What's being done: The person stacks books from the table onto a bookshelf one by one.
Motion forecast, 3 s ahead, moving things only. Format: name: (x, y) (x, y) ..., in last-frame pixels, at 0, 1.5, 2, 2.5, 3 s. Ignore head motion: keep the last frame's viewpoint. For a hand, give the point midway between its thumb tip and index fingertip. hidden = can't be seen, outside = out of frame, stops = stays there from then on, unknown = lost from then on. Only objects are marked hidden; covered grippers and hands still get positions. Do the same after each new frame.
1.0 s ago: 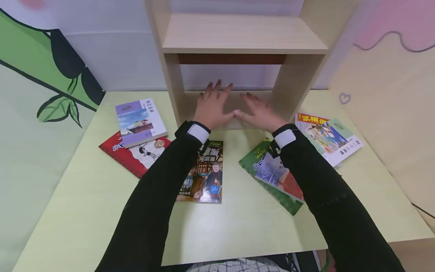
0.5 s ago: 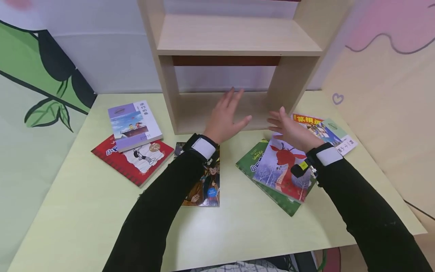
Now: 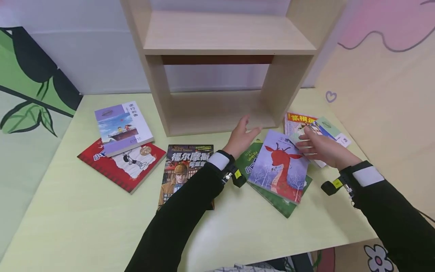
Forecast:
lavender book with a red deer: (280, 165) (273, 161) (256, 149) (229, 117) (222, 108)
left hand: (248, 121) (241, 132) (240, 132) (209, 103) (188, 103)
right hand: (294, 134) (289, 148) (266, 137) (239, 117) (230, 95)

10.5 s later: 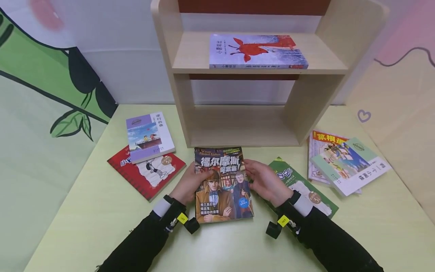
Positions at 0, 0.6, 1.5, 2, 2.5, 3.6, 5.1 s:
dark Sherlock Holmes book: (222, 184) (231, 170) (239, 177) (239, 170) (242, 148) (240, 131) (240, 126)
left hand: (204, 165) (212, 150) (229, 169) (226, 173) (211, 149) (216, 132) (212, 125)
right hand: (238, 163) (234, 159) (253, 175) (250, 167) (269, 139) (259, 131) (255, 128)

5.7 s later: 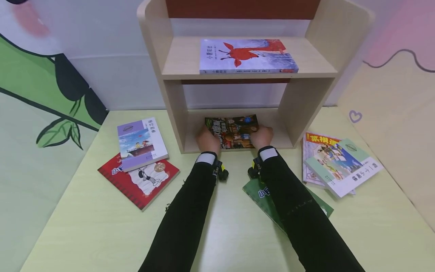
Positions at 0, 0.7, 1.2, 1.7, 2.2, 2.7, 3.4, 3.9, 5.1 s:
green Wimpy Kid book: (275, 204) (275, 204) (275, 204) (290, 200) (291, 200) (291, 200) (283, 195) (272, 184) (237, 147)
left hand: (204, 130) (215, 126) (250, 157) (264, 191) (264, 195) (258, 188) (248, 182) (244, 160) (206, 150)
right hand: (248, 131) (246, 124) (269, 150) (275, 169) (275, 171) (274, 170) (266, 168) (259, 156) (262, 122)

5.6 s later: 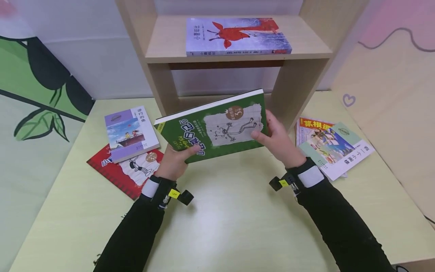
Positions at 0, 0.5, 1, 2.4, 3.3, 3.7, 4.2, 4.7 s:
green Wimpy Kid book: (214, 128) (217, 126) (217, 112) (223, 114) (224, 118) stops
left hand: (190, 136) (191, 133) (193, 119) (193, 112) (193, 115) (195, 115) (195, 116) (195, 131)
right hand: (243, 122) (237, 125) (236, 112) (241, 111) (242, 118) (243, 118) (244, 118) (236, 116)

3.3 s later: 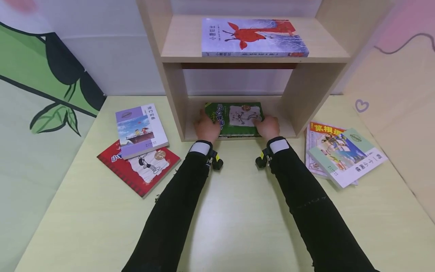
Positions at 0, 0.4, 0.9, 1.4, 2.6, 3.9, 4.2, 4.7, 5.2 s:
purple and white book with a boat picture: (141, 130) (141, 130) (141, 130) (141, 130) (141, 130) (140, 129) (139, 126) (130, 123) (110, 120)
left hand: (202, 114) (204, 115) (205, 116) (204, 131) (110, 127) (121, 127) (123, 122) (113, 118) (98, 118)
right hand: (252, 119) (253, 120) (254, 120) (246, 117) (229, 126) (233, 133) (233, 133) (232, 134) (228, 137)

